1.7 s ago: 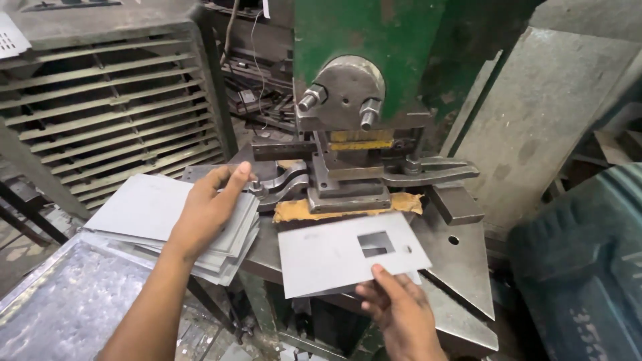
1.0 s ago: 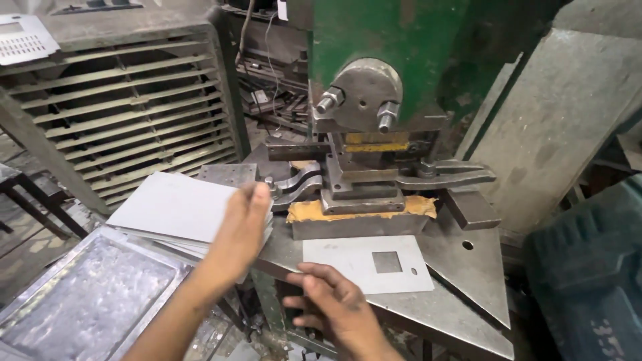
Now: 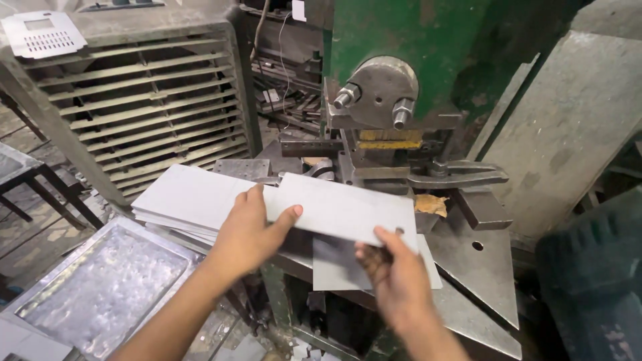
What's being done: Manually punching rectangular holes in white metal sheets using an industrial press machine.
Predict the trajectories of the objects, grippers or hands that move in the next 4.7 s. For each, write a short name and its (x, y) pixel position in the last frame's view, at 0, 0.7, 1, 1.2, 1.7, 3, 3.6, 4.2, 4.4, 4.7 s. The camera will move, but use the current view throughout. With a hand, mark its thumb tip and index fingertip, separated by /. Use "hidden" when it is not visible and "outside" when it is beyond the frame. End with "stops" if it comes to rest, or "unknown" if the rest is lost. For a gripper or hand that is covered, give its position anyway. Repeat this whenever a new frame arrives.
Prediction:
white metal sheet: (339, 212) (339, 172) (346, 172) (349, 172) (349, 172) (354, 179) (374, 259) stops
white metal sheet: (201, 199) (201, 199) (201, 199) (201, 199) (201, 199) (201, 199) (209, 206) (325, 221) (342, 192) (347, 172)
left hand: (301, 210)/(261, 195) (297, 192)/(269, 165) (305, 192)/(278, 159) (305, 197)/(267, 167) (303, 195)/(262, 169) (307, 206)/(294, 203) (221, 173)/(194, 164) (297, 207)/(257, 186) (297, 199)/(281, 196) (298, 187)/(297, 187)
right hand: (379, 231)/(376, 231) (378, 190)/(375, 198) (385, 192)/(382, 202) (385, 193)/(384, 206) (385, 192)/(384, 207) (394, 193)/(383, 199) (397, 280)/(390, 290) (372, 245)/(365, 245) (386, 207)/(380, 209) (379, 196)/(377, 198)

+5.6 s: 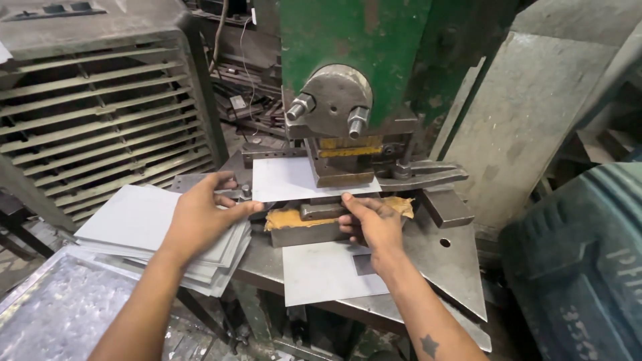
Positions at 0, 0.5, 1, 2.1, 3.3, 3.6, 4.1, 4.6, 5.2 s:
white metal sheet: (312, 179) (312, 180) (313, 178) (328, 211) (334, 272) stops
white metal sheet: (154, 222) (154, 222) (154, 222) (154, 222) (290, 238) (303, 186) (301, 178) (310, 180) (310, 177)
left hand: (260, 210)/(229, 177) (262, 208)/(229, 182) (262, 207)/(230, 183) (231, 178)/(236, 199) (265, 215)/(223, 197) (247, 202)/(225, 198) (260, 208)/(221, 187) stops
right hand: (346, 196)/(347, 206) (347, 196)/(347, 206) (347, 197)/(349, 207) (362, 227)/(359, 230) (342, 246)/(334, 245) (352, 199)/(350, 202) (344, 193)/(343, 203) (353, 194)/(351, 205) (352, 193)/(352, 205)

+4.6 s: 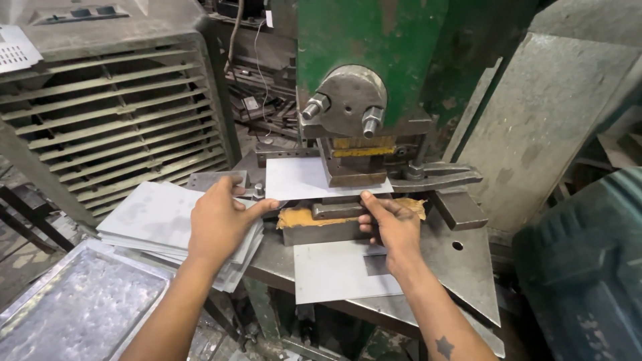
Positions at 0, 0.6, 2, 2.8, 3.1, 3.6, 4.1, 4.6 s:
white metal sheet: (326, 179) (327, 176) (330, 186) (349, 264) stops
white metal sheet: (171, 218) (171, 218) (171, 218) (176, 215) (284, 245) (312, 183) (318, 178) (322, 177)
left hand: (277, 205)/(239, 182) (278, 205)/(241, 186) (276, 205)/(263, 199) (197, 184)/(169, 174) (299, 225)/(252, 204) (271, 201)/(258, 199) (277, 205)/(264, 191) (282, 212)/(251, 170)
right hand: (366, 194)/(364, 205) (366, 194)/(365, 206) (371, 192)/(363, 199) (372, 281)/(366, 295) (315, 273)/(309, 268) (360, 201)/(356, 203) (361, 194)/(358, 201) (365, 197)/(360, 205)

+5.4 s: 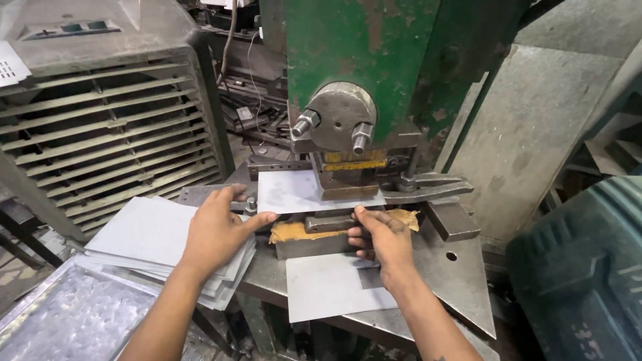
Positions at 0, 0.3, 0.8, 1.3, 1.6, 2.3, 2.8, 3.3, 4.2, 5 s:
white metal sheet: (317, 192) (318, 189) (319, 186) (323, 198) (347, 273) (339, 282) stops
white metal sheet: (164, 233) (164, 233) (164, 233) (164, 233) (164, 233) (256, 264) (315, 202) (309, 190) (317, 187) (314, 185)
left hand: (275, 218)/(239, 190) (275, 217)/(241, 189) (276, 215)/(254, 197) (256, 192)/(257, 215) (249, 187)/(255, 208) (276, 235)/(236, 214) (264, 220)/(246, 216) (265, 215)/(253, 204) (273, 216)/(237, 203) (273, 213)/(239, 195)
right hand: (359, 209)/(355, 218) (360, 208)/(355, 217) (360, 208)/(356, 218) (354, 211)/(350, 214) (377, 290)/(373, 289) (300, 296)/(301, 282) (367, 214)/(362, 216) (351, 207)/(349, 214) (359, 207)/(355, 216) (359, 204)/(355, 218)

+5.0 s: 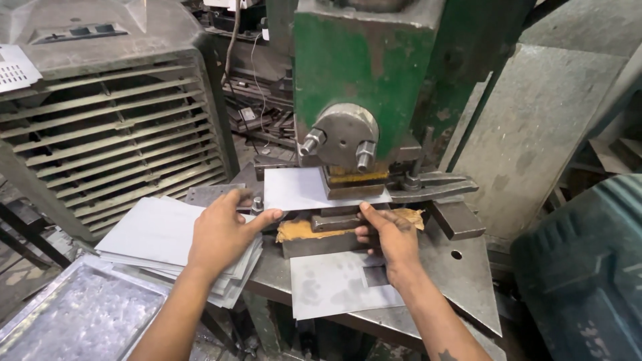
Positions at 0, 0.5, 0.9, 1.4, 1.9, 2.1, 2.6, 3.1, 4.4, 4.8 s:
white metal sheet: (323, 189) (326, 194) (349, 241) (353, 280) (350, 284) stops
white metal sheet: (171, 233) (171, 233) (171, 233) (171, 233) (261, 263) (295, 259) (316, 193) (320, 193) (326, 192) (325, 191)
left hand: (279, 215)/(246, 197) (268, 202)/(257, 205) (251, 188)/(260, 209) (190, 174)/(200, 176) (287, 244)/(244, 219) (286, 242)/(250, 219) (270, 210)/(265, 206) (283, 212)/(265, 205) (276, 216)/(246, 196) (275, 216)/(246, 196)
right hand: (365, 206)/(361, 220) (370, 205)/(363, 216) (386, 260)/(381, 264) (390, 291)/(383, 313) (304, 292)/(297, 286) (337, 268)/(330, 268) (362, 213)/(358, 213) (360, 208)/(356, 214) (368, 205)/(360, 219) (369, 204)/(360, 219)

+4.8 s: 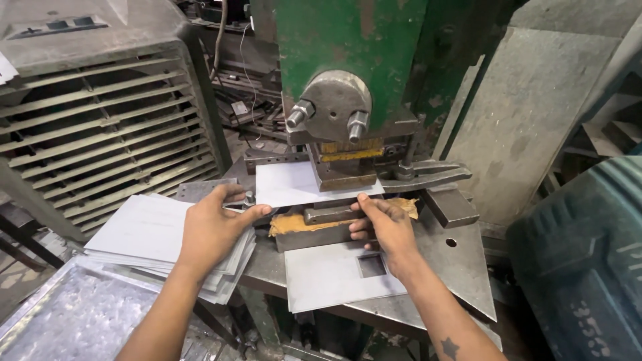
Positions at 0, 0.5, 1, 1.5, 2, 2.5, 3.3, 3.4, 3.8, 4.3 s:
white metal sheet: (316, 185) (314, 180) (318, 195) (349, 273) (337, 273) stops
white metal sheet: (160, 231) (160, 231) (160, 231) (160, 231) (170, 229) (193, 237) (308, 199) (307, 190) (306, 183) (314, 182)
left hand: (268, 211)/(237, 192) (265, 209)/(235, 188) (257, 202)/(255, 210) (245, 190)/(256, 210) (231, 213)/(194, 190) (209, 189)/(180, 190) (257, 211)/(253, 217) (258, 208)/(261, 212) (258, 206)/(251, 202) (265, 214)/(250, 198)
right hand: (363, 196)/(354, 211) (364, 193)/(356, 210) (365, 196)/(356, 210) (375, 278)/(370, 277) (336, 289)/(326, 309) (300, 283)/(291, 277) (359, 205)/(351, 207) (358, 203)/(352, 204) (344, 200)/(345, 207) (354, 199)/(355, 208)

